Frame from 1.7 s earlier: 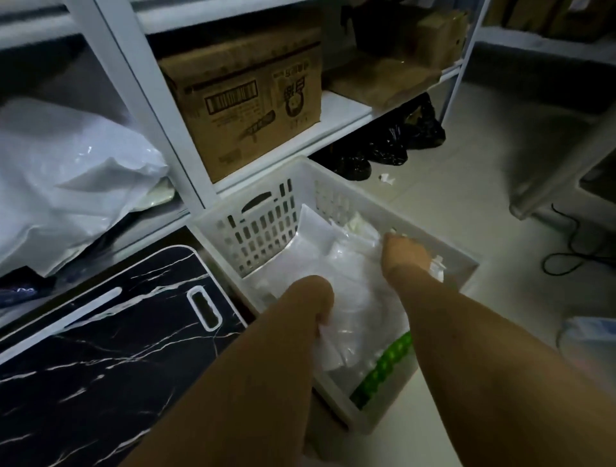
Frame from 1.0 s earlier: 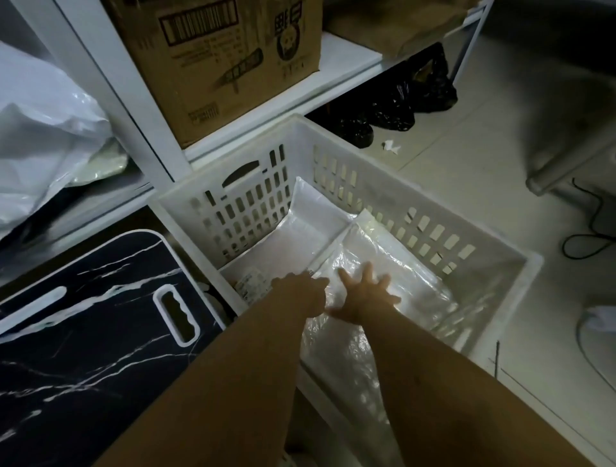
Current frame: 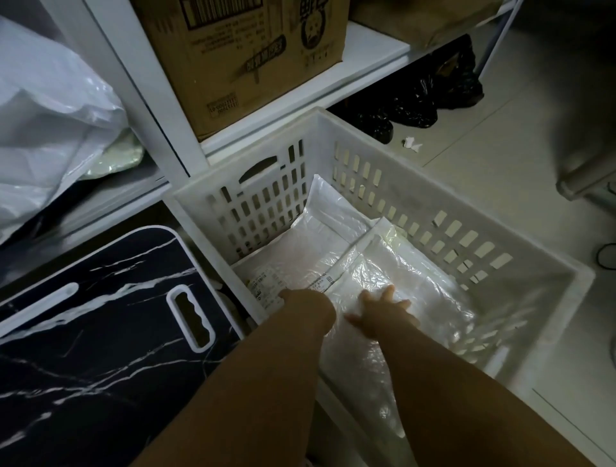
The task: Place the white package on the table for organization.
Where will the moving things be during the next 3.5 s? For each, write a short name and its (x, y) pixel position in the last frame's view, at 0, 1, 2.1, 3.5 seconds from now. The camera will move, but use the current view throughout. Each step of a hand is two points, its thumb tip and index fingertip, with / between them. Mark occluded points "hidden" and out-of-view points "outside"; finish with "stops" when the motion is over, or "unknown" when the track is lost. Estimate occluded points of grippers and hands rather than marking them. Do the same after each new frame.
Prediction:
large white mailer with shipping label: (48, 125) (48, 125) (50, 113) (36, 363)
left hand: (314, 315)/(320, 304) (28, 332)/(43, 330) outside outside
right hand: (342, 314)/(365, 288) (142, 298)/(162, 290) outside outside

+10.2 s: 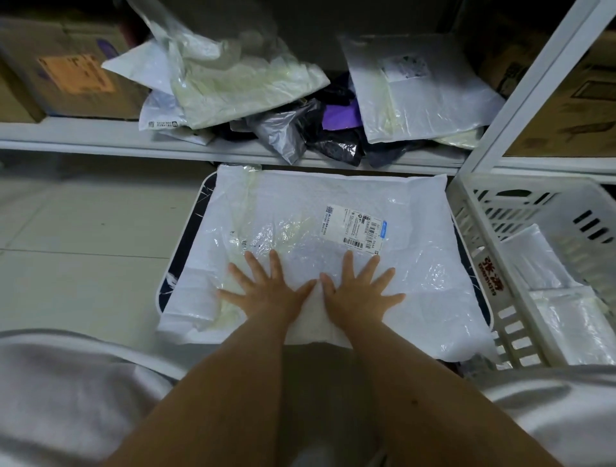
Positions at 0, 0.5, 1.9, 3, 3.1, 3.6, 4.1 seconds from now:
crumpled yellowish-white mailer: (231, 65) (231, 65) (231, 65) (231, 65) (230, 59) (232, 61) (254, 118)
left hand: (314, 276)/(269, 248) (299, 276)/(276, 250) (275, 257)/(238, 252) (173, 135)/(174, 140) (168, 132)/(172, 138) (165, 131)/(172, 137) (213, 167)/(212, 166)
right hand: (325, 271)/(353, 249) (316, 278)/(342, 255) (379, 265)/(408, 261) (232, 100)/(231, 124) (217, 95)/(222, 118) (224, 88)/(232, 85) (281, 150)/(286, 136)

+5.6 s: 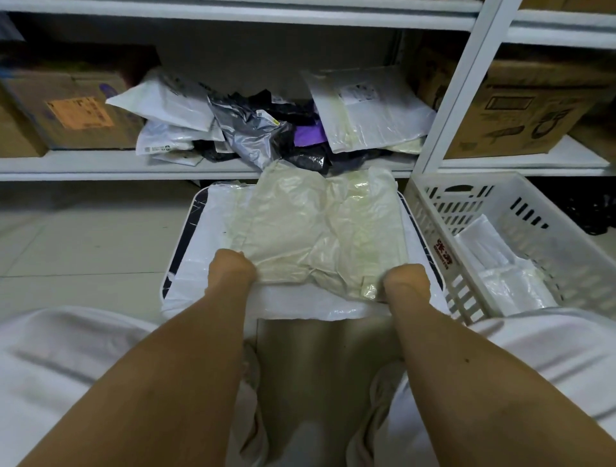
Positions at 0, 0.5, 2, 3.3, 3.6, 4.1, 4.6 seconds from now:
crumpled yellowish-white mailer: (322, 231) (317, 248) (314, 234) (305, 245) stops
left hand: (239, 256)/(231, 263) (238, 274)/(222, 280) (248, 155)/(228, 146) (292, 214)/(276, 199) (300, 232)/(282, 213) (298, 248)/(275, 228) (296, 257)/(277, 236)
right hand: (395, 276)/(406, 277) (403, 282)/(414, 288) (377, 164)/(390, 158) (333, 216)/(341, 200) (306, 231)/(317, 216) (305, 248)/(316, 230) (306, 248)/(318, 230)

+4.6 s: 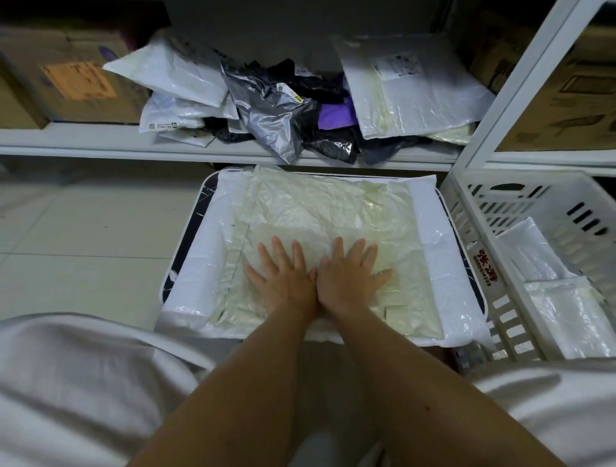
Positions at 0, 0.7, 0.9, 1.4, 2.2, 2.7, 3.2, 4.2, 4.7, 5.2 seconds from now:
large white mailer with shipping label: (441, 255) (441, 255) (441, 255) (441, 255) (441, 255) (431, 226) (423, 219) (419, 296) outside outside
crumpled yellowish-white mailer: (325, 250) (325, 250) (325, 250) (325, 250) (325, 250) (322, 259) (321, 259) (486, 216) outside (609, 256)
left hand: (314, 264)/(293, 237) (303, 219)/(285, 203) (314, 204)/(305, 181) (312, 213)/(288, 192) (271, 228)/(255, 209) (228, 241)/(187, 236) (227, 242)/(195, 234) (380, 154)/(375, 131) (587, 150)/(574, 141) (561, 190)/(560, 176)
right hand: (326, 255)/(341, 234) (333, 228)/(344, 220) (323, 210)/(336, 189) (328, 217)/(341, 199) (358, 235)/(373, 219) (400, 252)/(461, 254) (390, 266)/(416, 266) outside outside outside

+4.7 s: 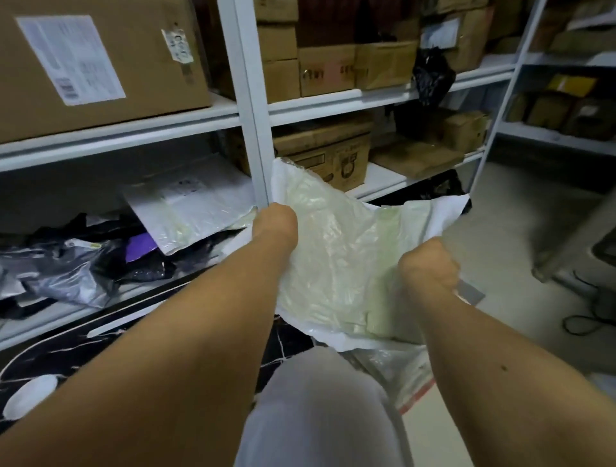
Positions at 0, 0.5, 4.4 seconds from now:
large white mailer with shipping label: (414, 231) (451, 285) (324, 258)
crumpled yellowish-white mailer: (342, 255) (363, 261) (358, 287)
left hand: (277, 220)/(276, 214) (316, 233)/(315, 224) (348, 301)/(348, 294)
right hand: (419, 257)/(432, 250) (393, 305)/(400, 284) (363, 306)/(373, 303)

